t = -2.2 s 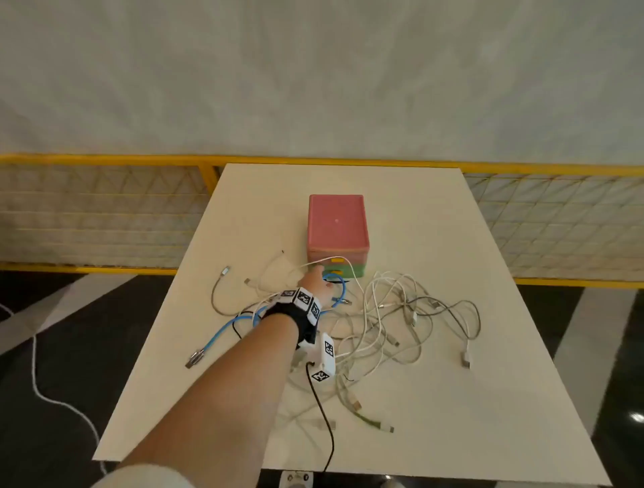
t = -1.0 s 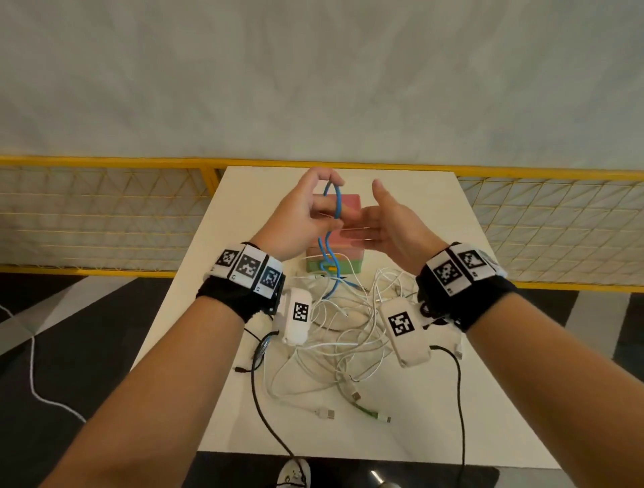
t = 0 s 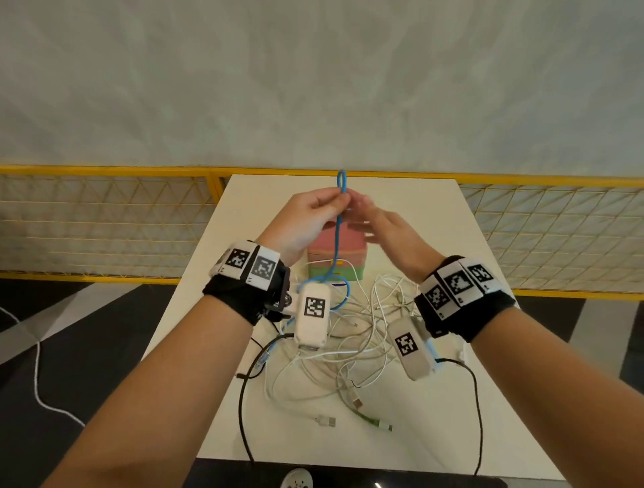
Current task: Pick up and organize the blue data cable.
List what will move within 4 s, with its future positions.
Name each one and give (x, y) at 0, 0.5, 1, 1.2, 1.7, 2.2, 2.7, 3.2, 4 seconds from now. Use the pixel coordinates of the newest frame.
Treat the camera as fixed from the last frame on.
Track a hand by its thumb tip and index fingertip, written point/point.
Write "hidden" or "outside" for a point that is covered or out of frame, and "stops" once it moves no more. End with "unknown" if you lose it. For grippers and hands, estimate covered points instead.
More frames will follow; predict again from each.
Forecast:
blue data cable: (335, 260) (346, 270) (328, 264) (346, 295) (341, 285) (352, 235) (334, 208) (344, 268) (311, 238)
left hand: (345, 196)/(361, 196) (347, 238)/(358, 236) (305, 172)/(321, 174) (329, 171)/(336, 177) (350, 213)/(363, 221) (277, 142)/(274, 114) (260, 118)/(268, 145) (326, 179)/(315, 199) (261, 156)/(267, 162)
right hand: (360, 198)/(336, 206) (346, 206)/(336, 207) (330, 255)/(327, 258) (329, 229)/(324, 251) (350, 222)/(338, 230) (353, 234)/(359, 258) (349, 225)/(355, 246) (340, 205)/(341, 221) (359, 179)/(340, 184)

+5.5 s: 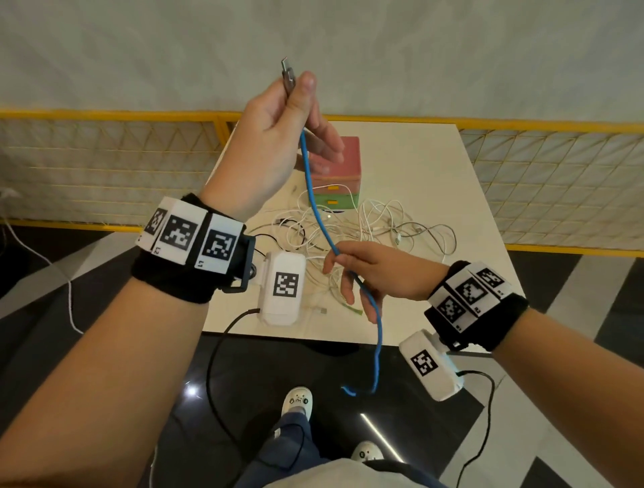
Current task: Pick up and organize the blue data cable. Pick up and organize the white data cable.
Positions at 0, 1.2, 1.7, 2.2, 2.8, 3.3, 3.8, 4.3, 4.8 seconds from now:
blue data cable: (331, 244) (268, 271) (271, 267) (280, 228) (249, 214) (244, 196) (259, 204) (259, 268) (249, 255)
thin white data cable: (314, 287) (306, 275) (306, 243) (307, 195) (312, 192) (315, 142) (322, 130) (318, 160) (316, 125)
left hand: (305, 74)/(314, 119) (293, 172)/(305, 194) (320, 203)/(326, 219) (306, 148)/(315, 160) (310, 136)/(322, 164) (274, 86)/(279, 113) (312, 116)/(315, 133) (322, 129)/(330, 127) (286, 83)/(292, 51)
right hand: (337, 253)/(329, 270) (313, 313)/(309, 302) (316, 217)/(325, 199) (311, 204)/(304, 217) (308, 159)/(315, 175) (340, 172)/(324, 181) (335, 141)/(335, 160) (326, 132)/(328, 154) (340, 145)/(341, 166)

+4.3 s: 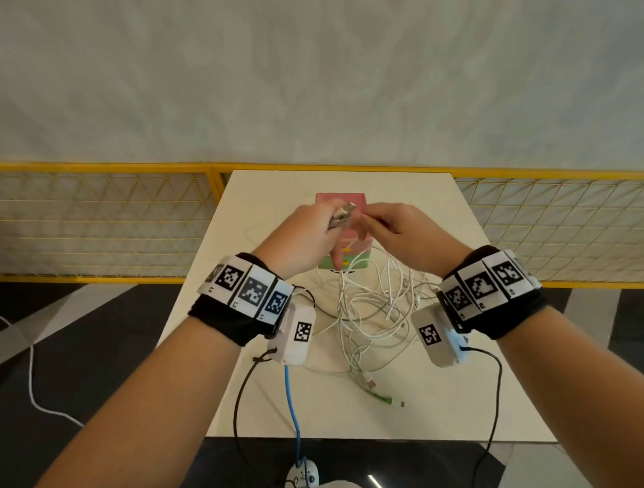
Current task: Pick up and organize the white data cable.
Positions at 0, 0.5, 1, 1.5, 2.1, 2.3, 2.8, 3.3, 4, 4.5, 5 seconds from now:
blue data cable: (288, 377) (279, 368) (283, 365) (294, 374) (287, 367) (280, 356) (284, 366) (317, 334) (392, 405) (342, 464) (338, 412)
thin white data cable: (352, 247) (350, 210) (349, 188) (363, 194) (369, 198) (359, 192) (373, 185) (337, 327) (339, 372) (353, 393) (424, 310)
left hand: (355, 213)/(360, 207) (318, 169)/(325, 136) (302, 129)/(309, 153) (338, 166)/(348, 170) (334, 169)/(342, 178) (301, 145)/(317, 142) (349, 164)/(336, 191) (376, 188)/(387, 237) (347, 194)/(387, 307) (350, 209)/(382, 265) (425, 257)/(417, 318)
right hand: (359, 215)/(361, 238) (371, 224)/(371, 247) (381, 221)/(386, 246) (378, 211)/(378, 238) (370, 229)/(367, 242) (379, 228)/(373, 247) (389, 211)/(380, 226) (415, 354)/(409, 363) (349, 347)/(361, 368) (364, 365)/(358, 369) (401, 260)/(386, 222)

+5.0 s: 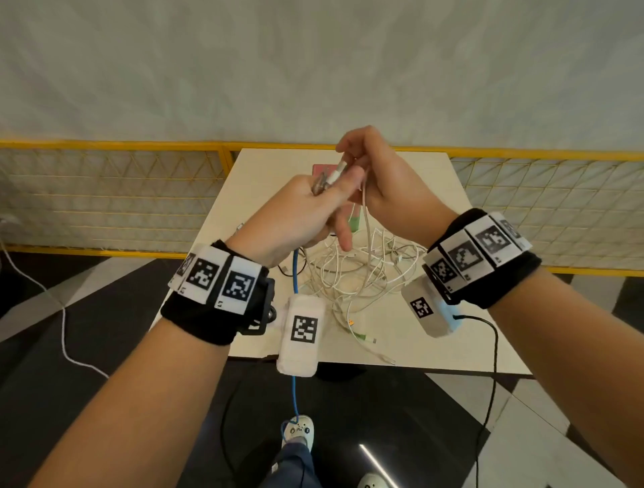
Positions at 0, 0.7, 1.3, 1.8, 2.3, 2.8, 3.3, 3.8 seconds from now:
blue data cable: (295, 284) (269, 282) (282, 290) (351, 296) (420, 305) (361, 291) (298, 284) (271, 287)
thin white data cable: (364, 216) (304, 94) (366, 114) (358, 302) (423, 308) (363, 286) (302, 281) (274, 291)
pale cable with green end: (352, 330) (352, 330) (352, 330) (352, 330) (352, 330) (352, 330) (352, 330) (337, 307)
left hand: (360, 169)/(358, 221) (281, 140)/(298, 159) (309, 170)/(293, 137) (377, 147)/(420, 204) (412, 156)/(427, 169) (363, 144)/(363, 187) (326, 163)/(340, 170) (313, 187)/(307, 223)
right hand: (348, 179)/(339, 151) (418, 102)/(377, 82) (413, 125)/(382, 120) (374, 252)/(363, 223) (384, 228)/(383, 244) (347, 223)/(341, 247) (303, 295)/(287, 284) (355, 330)/(356, 329)

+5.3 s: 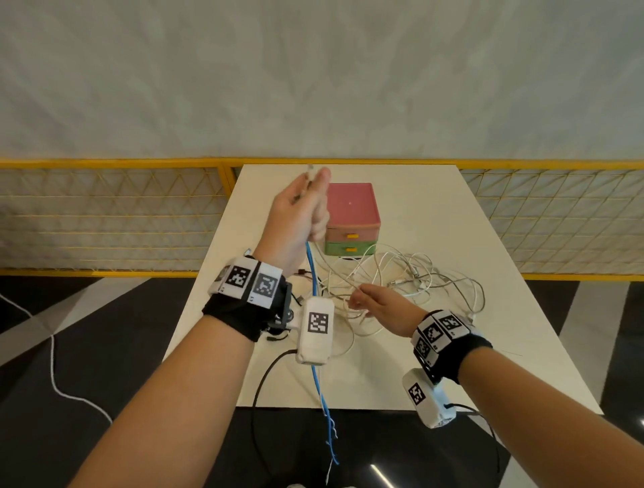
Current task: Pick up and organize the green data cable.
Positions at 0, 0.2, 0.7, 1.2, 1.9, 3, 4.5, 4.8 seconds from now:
blue data cable: (315, 290) (295, 276) (295, 368) (285, 368) (300, 375) (293, 352) (364, 348) (341, 376)
thin white data cable: (326, 413) (319, 408) (292, 378) (280, 381) (303, 400) (296, 392) (358, 399) outside
pale cable with green end: (337, 274) (328, 268) (361, 207) (350, 210) (379, 234) (391, 192) (361, 339) (349, 400)
left hand: (325, 172)/(319, 198) (309, 152)/(287, 195) (356, 193)/(351, 227) (335, 172)/(335, 146) (365, 187)/(367, 208) (384, 191)/(383, 167) (374, 188)/(360, 262) (365, 191)/(350, 264)
right hand: (355, 292)/(351, 307) (367, 267)/(361, 282) (356, 200)/(360, 197) (378, 226)/(375, 241) (389, 198)/(384, 209) (399, 190)/(396, 206) (363, 356)/(354, 363) (372, 392)/(355, 348)

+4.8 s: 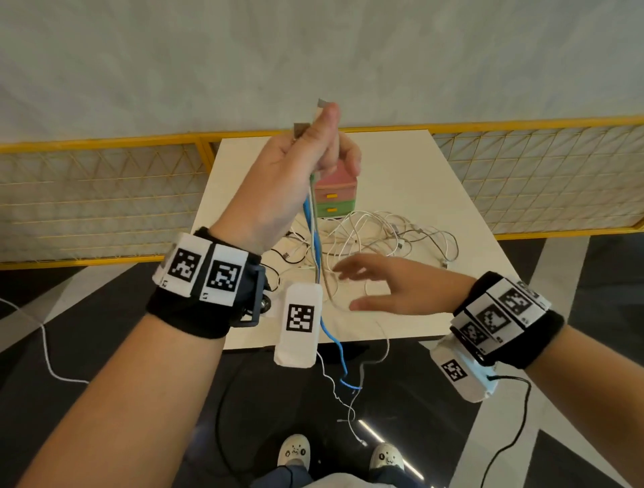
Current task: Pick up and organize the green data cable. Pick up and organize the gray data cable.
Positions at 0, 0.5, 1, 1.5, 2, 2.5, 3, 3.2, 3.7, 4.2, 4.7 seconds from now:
blue data cable: (318, 262) (364, 301) (349, 294) (356, 292) (351, 272) (342, 263) (336, 247) (313, 259) (299, 267) (294, 266) (322, 248)
thin white data cable: (323, 362) (359, 316) (345, 313) (349, 317) (347, 304) (348, 281) (342, 256) (316, 261) (302, 271) (298, 268) (325, 250)
pale cable with green end: (326, 282) (373, 301) (362, 288) (361, 297) (356, 280) (351, 272) (346, 253) (329, 260) (312, 270) (304, 269) (328, 250)
grayish-white USB cable: (376, 299) (376, 299) (376, 299) (376, 299) (376, 299) (376, 299) (376, 299) (376, 299) (360, 237) (326, 162) (343, 133)
left hand: (327, 108)/(319, 168) (373, 175)/(373, 152) (342, 162)/(374, 183) (368, 176)/(360, 208) (363, 157)/(378, 198) (340, 135)/(335, 187) (328, 101)/(315, 148) (351, 146)/(331, 181) (326, 164)/(310, 203) (309, 162)/(330, 183) (338, 145)/(363, 160)
right hand: (349, 300)/(335, 271) (334, 223)/(329, 241) (343, 221)/(327, 239) (345, 214)/(333, 231) (347, 198)/(322, 192) (334, 245)/(330, 250) (359, 303)/(356, 299) (379, 305)/(374, 292) (379, 293)/(363, 289) (353, 209)/(352, 215) (344, 195)/(350, 217)

